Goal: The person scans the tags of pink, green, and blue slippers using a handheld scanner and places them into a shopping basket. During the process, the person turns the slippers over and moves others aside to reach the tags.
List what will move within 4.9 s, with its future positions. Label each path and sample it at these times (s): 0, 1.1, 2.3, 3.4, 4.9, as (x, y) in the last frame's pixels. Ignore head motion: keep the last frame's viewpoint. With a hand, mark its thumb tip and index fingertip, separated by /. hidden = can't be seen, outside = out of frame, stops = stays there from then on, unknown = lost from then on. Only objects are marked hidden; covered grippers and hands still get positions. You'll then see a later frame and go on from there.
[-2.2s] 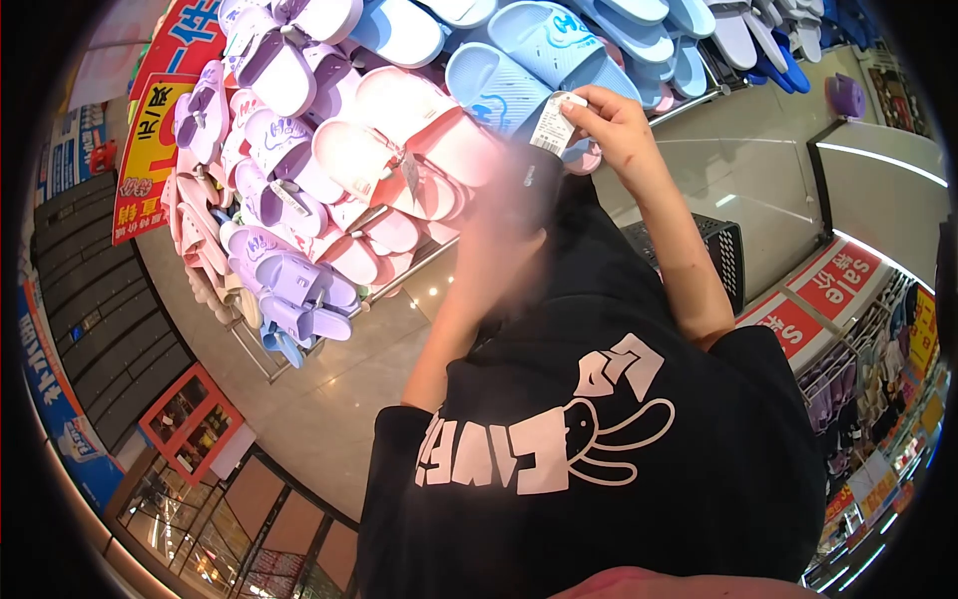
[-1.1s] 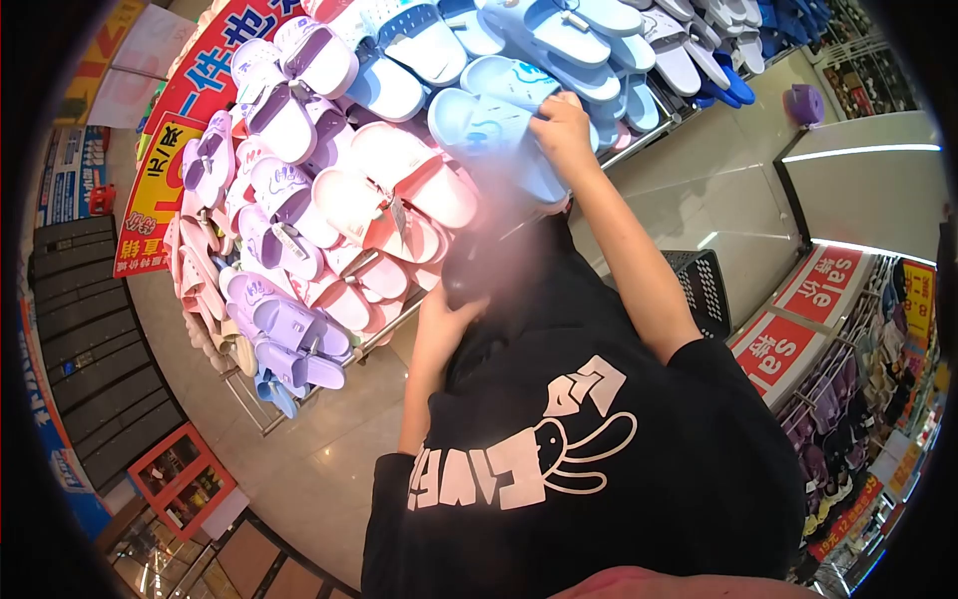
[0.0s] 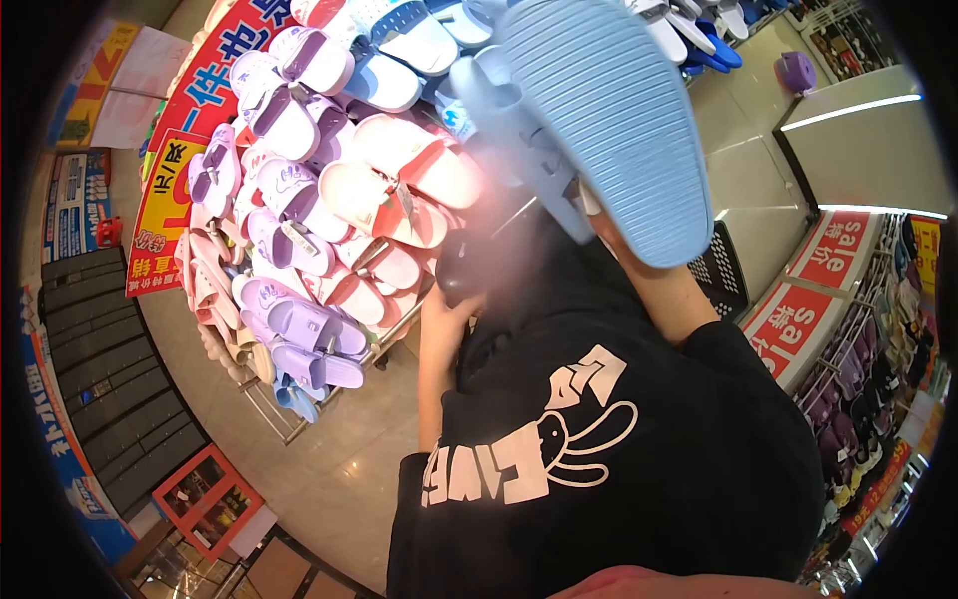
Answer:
black handheld barcode scanner: (463, 267) (698, 319) (716, 341) (761, 166) outside
pair of light blue slippers: (599, 127) (743, 319) (764, 312) stops
black shopping basket with blue handle: (718, 273) (718, 273) (735, 307) (790, 218) (797, 69)
left hand: (481, 295)/(472, 275) (697, 342)/(693, 325) (718, 362)/(708, 344) (767, 184)/(759, 180) outside
right hand: (570, 170)/(560, 147) (745, 321)/(745, 325) (695, 370)/(693, 359) (797, 292)/(794, 285) (821, 116)/(822, 120)

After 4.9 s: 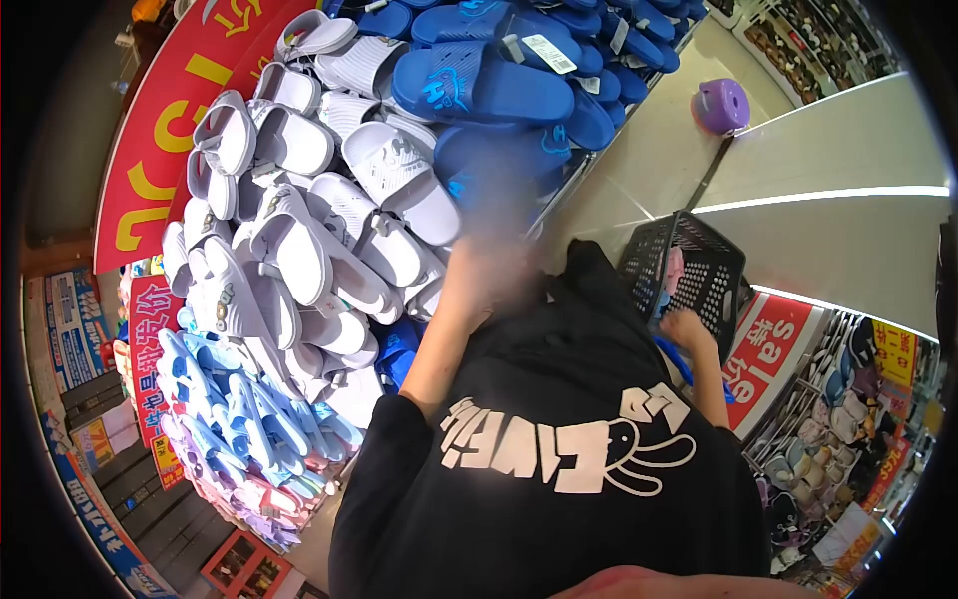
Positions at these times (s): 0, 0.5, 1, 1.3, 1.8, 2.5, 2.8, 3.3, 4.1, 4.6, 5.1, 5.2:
black handheld barcode scanner: (512, 270) (435, 213) (514, 115) (527, 110) (553, 64) (557, 68) (515, 90) (460, 104) (436, 147) (386, 249) (394, 280) (424, 276)
pair of dark blue slippers: (491, 120) (491, 120) (491, 120) (491, 120) (491, 120) (491, 120) (491, 120) (467, 103) (570, 81) (535, 118) (523, 152) (559, 156)
left hand: (517, 252)/(522, 240) (470, 237)/(462, 219) (552, 134)/(536, 123) (570, 125)/(552, 123) (587, 78)/(563, 76) (588, 81)/(562, 80) (557, 97)/(532, 100) (497, 103)/(454, 102) (462, 184)/(439, 112) (406, 310)/(399, 204) (408, 319)/(410, 234) (434, 316)/(446, 236)
right hand: (665, 325)/(670, 325) (542, 54)/(554, 40) (543, 36)/(544, 43) (539, 38)/(523, 44) (527, 3)/(526, 19) (539, 6)/(535, 22) (560, 22)/(565, 18) (480, 61)/(490, 52) (546, 42)/(537, 56) (484, 114)/(469, 123) (568, 151)/(548, 128) (589, 179)/(567, 139)

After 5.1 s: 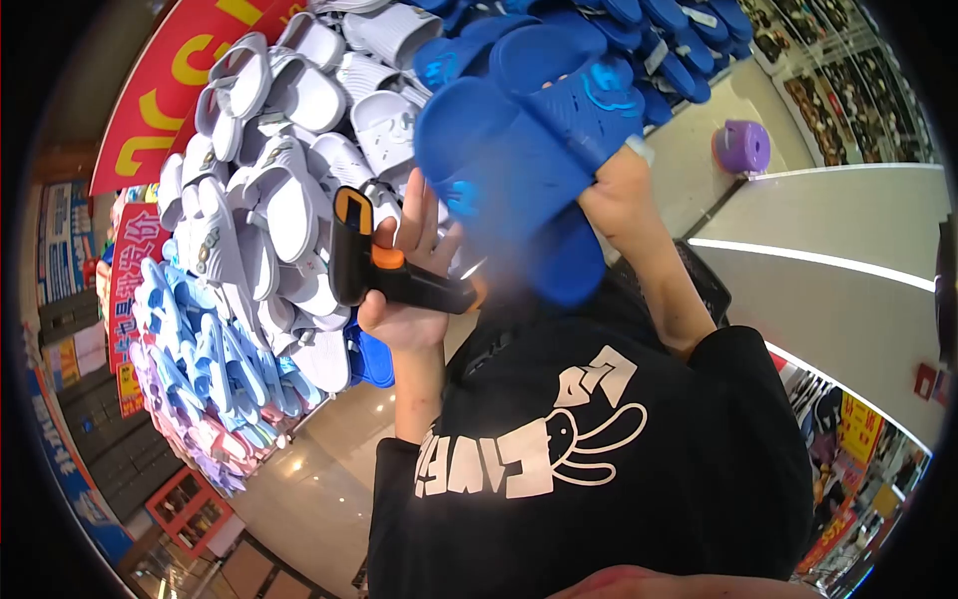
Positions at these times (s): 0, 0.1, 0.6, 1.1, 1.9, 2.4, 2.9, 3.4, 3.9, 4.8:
black handheld barcode scanner: (371, 261) (402, 263) (587, 320) (658, 376) (671, 369) (679, 404) (685, 407) (686, 417) (624, 429) (600, 421)
black shopping basket with blue handle: (700, 285) (700, 285) (700, 285) (700, 285) (700, 285) (700, 285) (700, 285) (737, 394) (692, 413) (663, 387)
pair of dark blue slippers: (531, 150) (568, 161) (620, 282) (622, 363) (613, 349) (633, 314) (633, 290) stops
left hand: (378, 302)/(396, 218) (404, 304)/(430, 227) (605, 363)/(599, 298) (659, 400)/(661, 370) (677, 385)/(668, 375) (684, 423)/(679, 413) (690, 428)/(685, 416) (678, 442)/(676, 422) (614, 455)/(614, 432) (592, 446)/(593, 421)
right hand: (573, 164)/(558, 136) (588, 195)/(575, 152) (646, 318)/(656, 297) (667, 372)/(666, 378) (663, 339)/(659, 341) (678, 325)/(676, 324) (655, 383)/(654, 383) (649, 414)/(653, 408) (635, 401)/(635, 396) (629, 431)/(633, 429)

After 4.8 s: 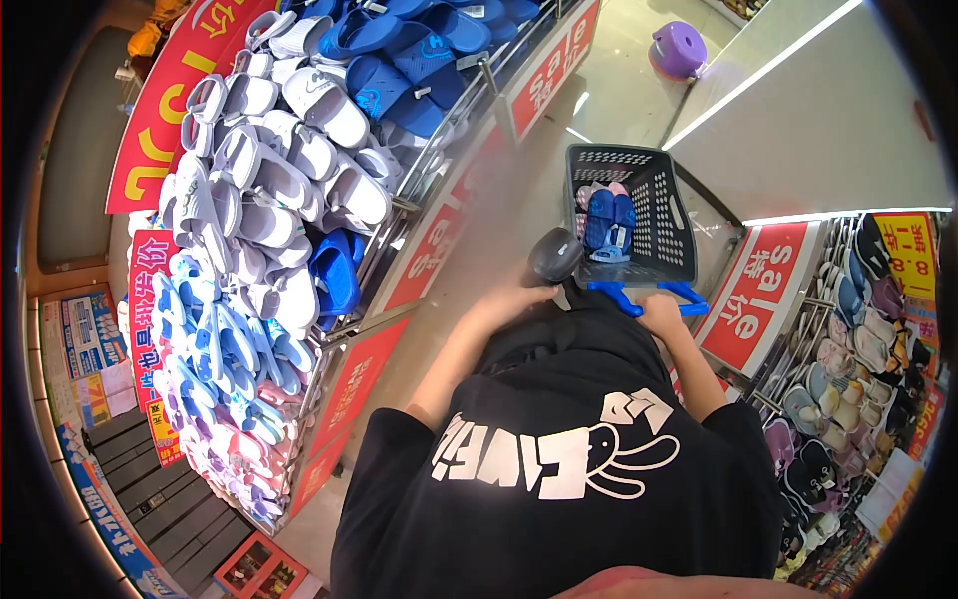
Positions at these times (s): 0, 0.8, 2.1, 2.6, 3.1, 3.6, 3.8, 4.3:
black handheld barcode scanner: (554, 258) (528, 265) (514, 57) (494, 31) (483, 16) outside outside outside
black shopping basket with blue handle: (629, 217) (627, 200) (633, 81) (629, 92) (614, 75) stops
left hand: (555, 289)/(551, 265) (529, 296)/(528, 279) (521, 67)/(515, 70) (495, 40)/(493, 43) (485, 20)/(481, 24) outside outside outside
right hand: (637, 312)/(642, 310) (656, 282)/(650, 279) (661, 125)/(654, 127) (687, 139)/(682, 142) (638, 74)/(643, 80) outside outside outside

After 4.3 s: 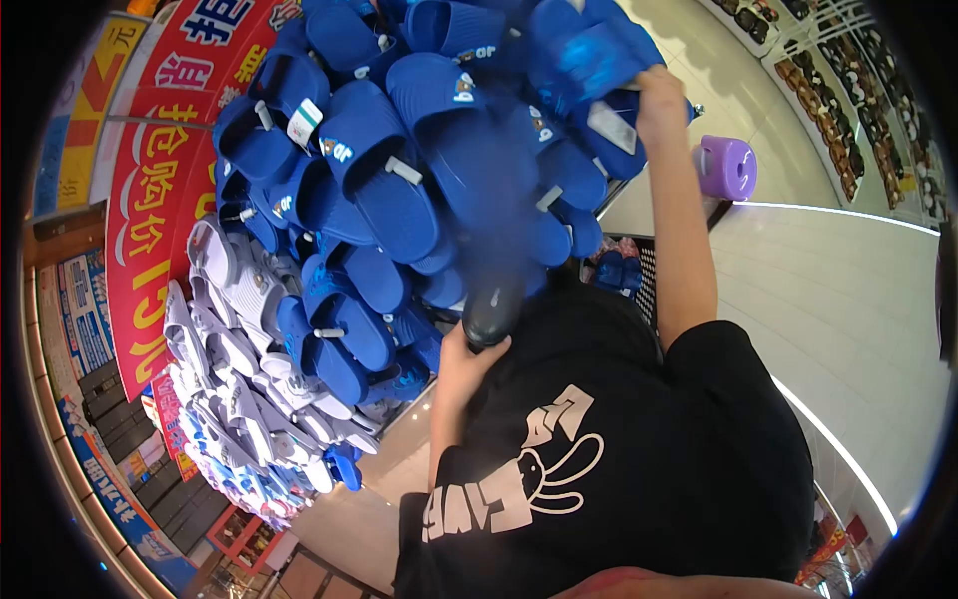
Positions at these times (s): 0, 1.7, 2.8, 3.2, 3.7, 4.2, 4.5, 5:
black handheld barcode scanner: (493, 308) (386, 471) (414, 430) (418, 450) (426, 450) (416, 445) (427, 436) (454, 425)
pair of dark blue slippers: (596, 67) (380, 289) (383, 283) (383, 283) (383, 283) (383, 283) (383, 283) (375, 275)
left hand: (505, 340)/(494, 319) (396, 490)/(397, 450) (433, 448)/(432, 432) (438, 465)/(431, 453) (446, 473)/(438, 458) (440, 466)/(434, 458) (443, 458)/(430, 444) (466, 453)/(451, 434)
right hand: (632, 67)/(629, 67) (405, 309)/(411, 299) (413, 355)/(400, 343) (390, 371)/(395, 360) (378, 388)/(384, 383) (385, 392)/(391, 388) (405, 381)/(408, 370) (369, 324)/(369, 309)

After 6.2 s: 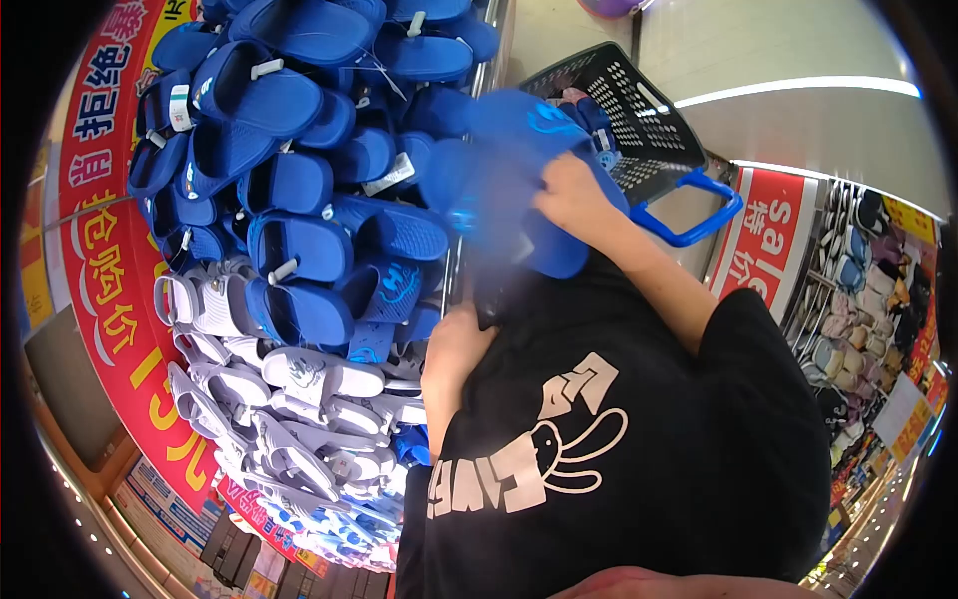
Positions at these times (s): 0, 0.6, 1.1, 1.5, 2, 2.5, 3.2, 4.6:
black handheld barcode scanner: (485, 292) (461, 317) (456, 322) (450, 323) (444, 321) (469, 312) (506, 298) (586, 327)
black shopping basket with blue handle: (621, 123) (621, 123) (621, 123) (621, 123) (621, 123) (621, 123) (634, 153) (630, 195)
pair of dark blue slippers: (524, 177) (616, 200) (585, 194) (516, 110) outside hidden hidden hidden
left hand: (493, 329)/(472, 312) (471, 341)/(459, 339) (454, 346)/(458, 332) (449, 345)/(455, 333) (443, 330)/(445, 324) unknown
right hand: (534, 198)/(542, 185) (630, 236)/(611, 221) (584, 221)/(566, 203) (538, 101)/(543, 87) outside unknown

